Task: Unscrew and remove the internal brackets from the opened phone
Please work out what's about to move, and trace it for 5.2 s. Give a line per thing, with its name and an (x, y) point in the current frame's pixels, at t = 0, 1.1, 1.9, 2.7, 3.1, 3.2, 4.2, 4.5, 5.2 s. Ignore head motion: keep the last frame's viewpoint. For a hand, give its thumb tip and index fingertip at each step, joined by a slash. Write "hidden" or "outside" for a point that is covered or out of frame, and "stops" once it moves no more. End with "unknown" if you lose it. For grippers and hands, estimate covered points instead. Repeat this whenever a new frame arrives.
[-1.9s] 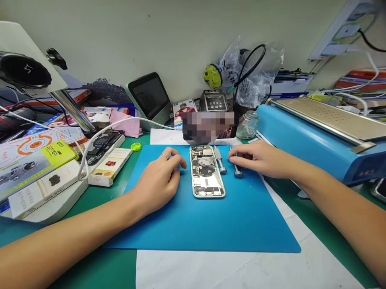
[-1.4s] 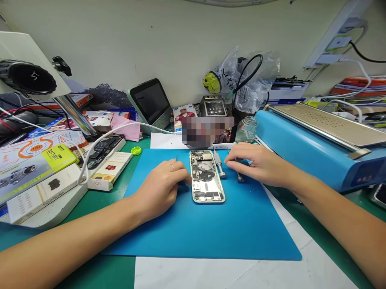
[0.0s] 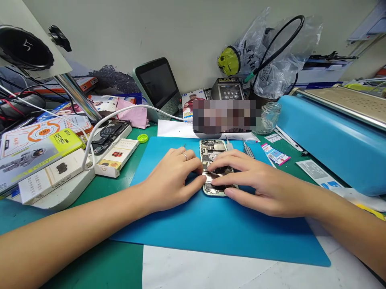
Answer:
light gray precision screwdriver: (230, 146) (230, 146) (230, 146) (230, 146) (230, 146) (230, 146) (259, 152) (255, 152) (252, 151)
right hand: (226, 192)/(210, 188) (228, 193)/(205, 189) (226, 190)/(205, 181) (241, 159)/(234, 164) (240, 161)/(232, 165) (240, 162)/(232, 166) (272, 135)/(256, 133) (262, 141)/(257, 137) (256, 146)/(251, 134)

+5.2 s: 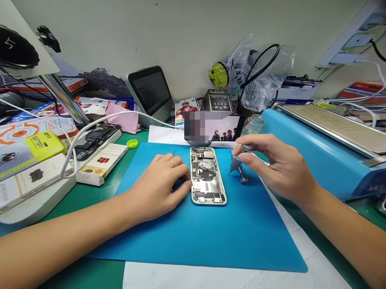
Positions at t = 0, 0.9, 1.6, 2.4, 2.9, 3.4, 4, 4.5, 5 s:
light gray precision screwdriver: (237, 160) (237, 153) (244, 155) (233, 167) (224, 173) (221, 173) (228, 170) (224, 174) (222, 165)
left hand: (190, 180)/(187, 185) (189, 177)/(189, 180) (197, 188)/(197, 187) (199, 204)/(203, 209) (202, 216)/(203, 212) (204, 216)/(201, 212) (203, 215)/(207, 206) (204, 218)/(205, 207) outside/(185, 278)
right hand: (240, 155)/(236, 143) (232, 159)/(229, 132) (235, 166)/(254, 129) (230, 177)/(245, 144) (219, 184)/(227, 152) (219, 185)/(224, 154) (231, 169)/(218, 170) (227, 172)/(221, 178) (226, 168)/(225, 163)

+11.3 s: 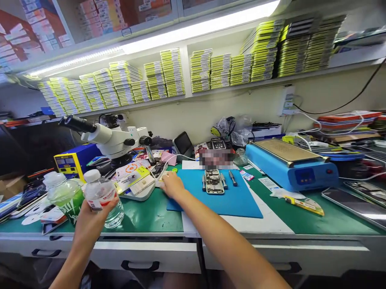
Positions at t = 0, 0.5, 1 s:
white and gold cigarette pack: (162, 178) (173, 193) (155, 179)
left hand: (117, 194)/(107, 191) (113, 213)/(78, 206) (153, 185)/(149, 178)
right hand: (159, 184)/(161, 176) (175, 207)/(171, 201) (161, 190)/(161, 181)

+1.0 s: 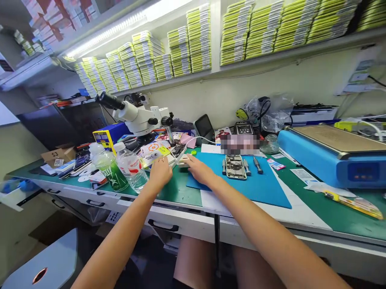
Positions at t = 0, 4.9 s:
white and gold cigarette pack: (176, 161) outside
left hand: (175, 165)/(171, 158) (213, 281)/outside

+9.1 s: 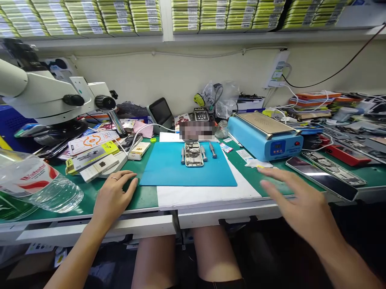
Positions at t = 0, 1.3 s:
yellow utility knife: (263, 166) (282, 175)
right hand: (264, 183)/(259, 173) (279, 175)/(276, 174)

